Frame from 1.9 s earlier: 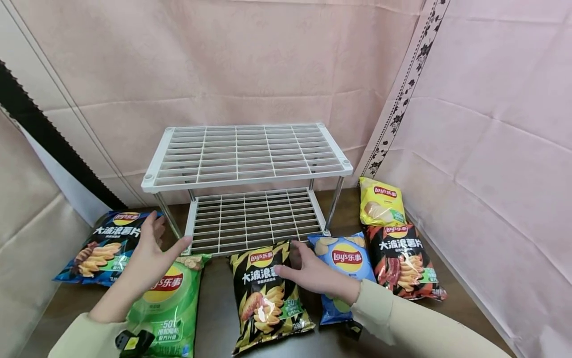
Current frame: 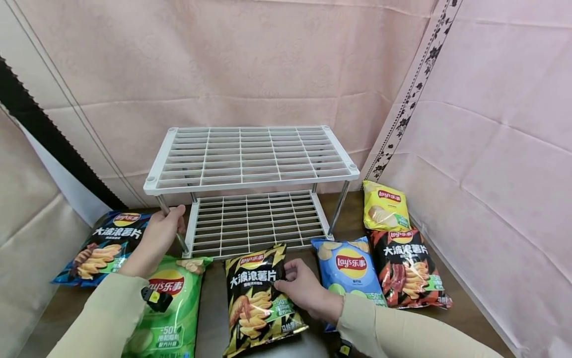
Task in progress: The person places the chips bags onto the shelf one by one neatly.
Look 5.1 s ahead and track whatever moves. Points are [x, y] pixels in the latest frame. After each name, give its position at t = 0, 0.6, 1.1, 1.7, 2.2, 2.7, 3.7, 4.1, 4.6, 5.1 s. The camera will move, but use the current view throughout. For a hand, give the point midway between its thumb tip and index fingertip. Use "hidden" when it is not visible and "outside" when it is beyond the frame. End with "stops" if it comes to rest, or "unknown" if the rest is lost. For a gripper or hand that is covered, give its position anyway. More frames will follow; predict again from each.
black and gold chips bag: [260, 299] [267, 290] [260, 237] [254, 217] [253, 219] [230, 219] [222, 221] stops
right hand: [277, 277] [285, 263] [280, 222] [274, 204] [264, 213] [243, 212] [277, 226] [316, 236] [339, 251] [331, 259]

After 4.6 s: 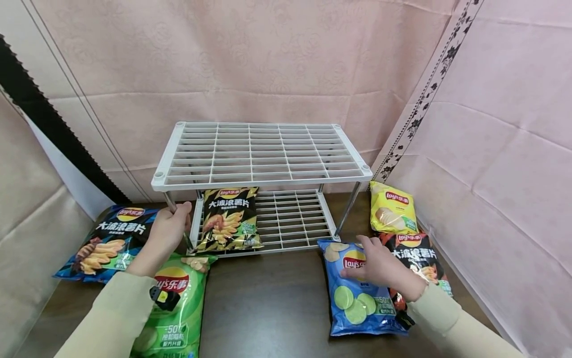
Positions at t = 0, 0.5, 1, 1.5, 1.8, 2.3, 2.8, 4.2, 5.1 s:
blue lime chips bag: [358, 285] [351, 290] [341, 292] [342, 292] [341, 292] [338, 293] [330, 293] [283, 212] [273, 213]
right hand: [346, 253] [338, 261] [327, 261] [347, 267] [342, 274] [340, 276] [331, 274] [288, 198] [277, 199]

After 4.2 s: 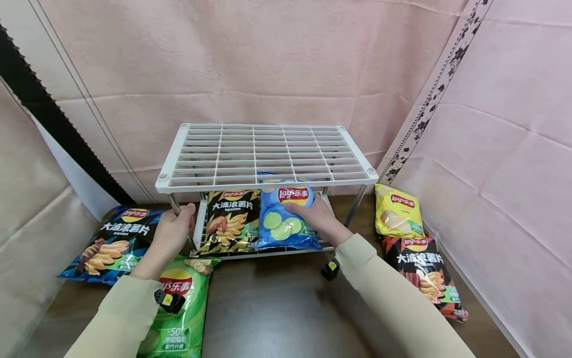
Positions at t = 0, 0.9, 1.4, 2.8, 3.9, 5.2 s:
blue lime chips bag: [287, 215] [277, 215] stops
black and red chips bag: [423, 275] [423, 275] [423, 275] [423, 275] [414, 278] [405, 286]
right hand: [292, 200] [281, 201] [273, 204] [318, 237] [394, 238] [409, 258]

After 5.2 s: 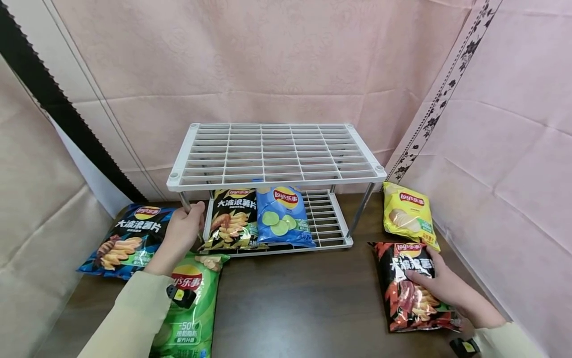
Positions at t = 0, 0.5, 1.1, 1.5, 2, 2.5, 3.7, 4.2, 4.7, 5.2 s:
black and red chips bag: [414, 285] [413, 285] [409, 283] [401, 282] [388, 289] [370, 287] [317, 220] [312, 208] stops
right hand: [418, 257] [417, 265] [410, 265] [408, 262] [391, 263] [371, 259] [329, 197] [327, 185] [325, 187] [315, 191]

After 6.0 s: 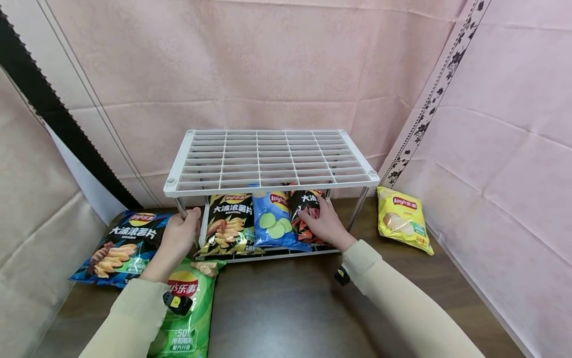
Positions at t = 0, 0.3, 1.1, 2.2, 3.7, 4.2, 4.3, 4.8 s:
yellow chips bag: [402, 219] [402, 219] [402, 219] [398, 214] [388, 224] [384, 228] stops
right hand: [307, 203] [305, 209] [346, 239] [401, 215] [385, 221] [386, 222] [389, 221] [398, 225]

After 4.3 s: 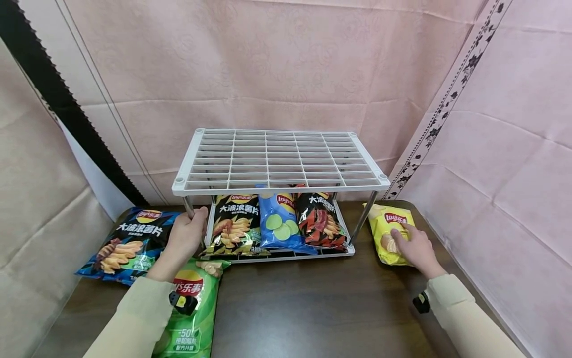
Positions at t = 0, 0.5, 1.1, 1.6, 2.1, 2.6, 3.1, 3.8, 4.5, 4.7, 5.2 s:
yellow chips bag: [392, 234] [395, 234] [395, 234] [395, 234] [400, 232] [410, 217] [422, 185] [407, 128] [344, 142] [338, 144] [334, 145]
right hand: [397, 226] [407, 231] [406, 233] [403, 231] [408, 230] [417, 220] [429, 190] [418, 133] [369, 126] [359, 134] [350, 141]

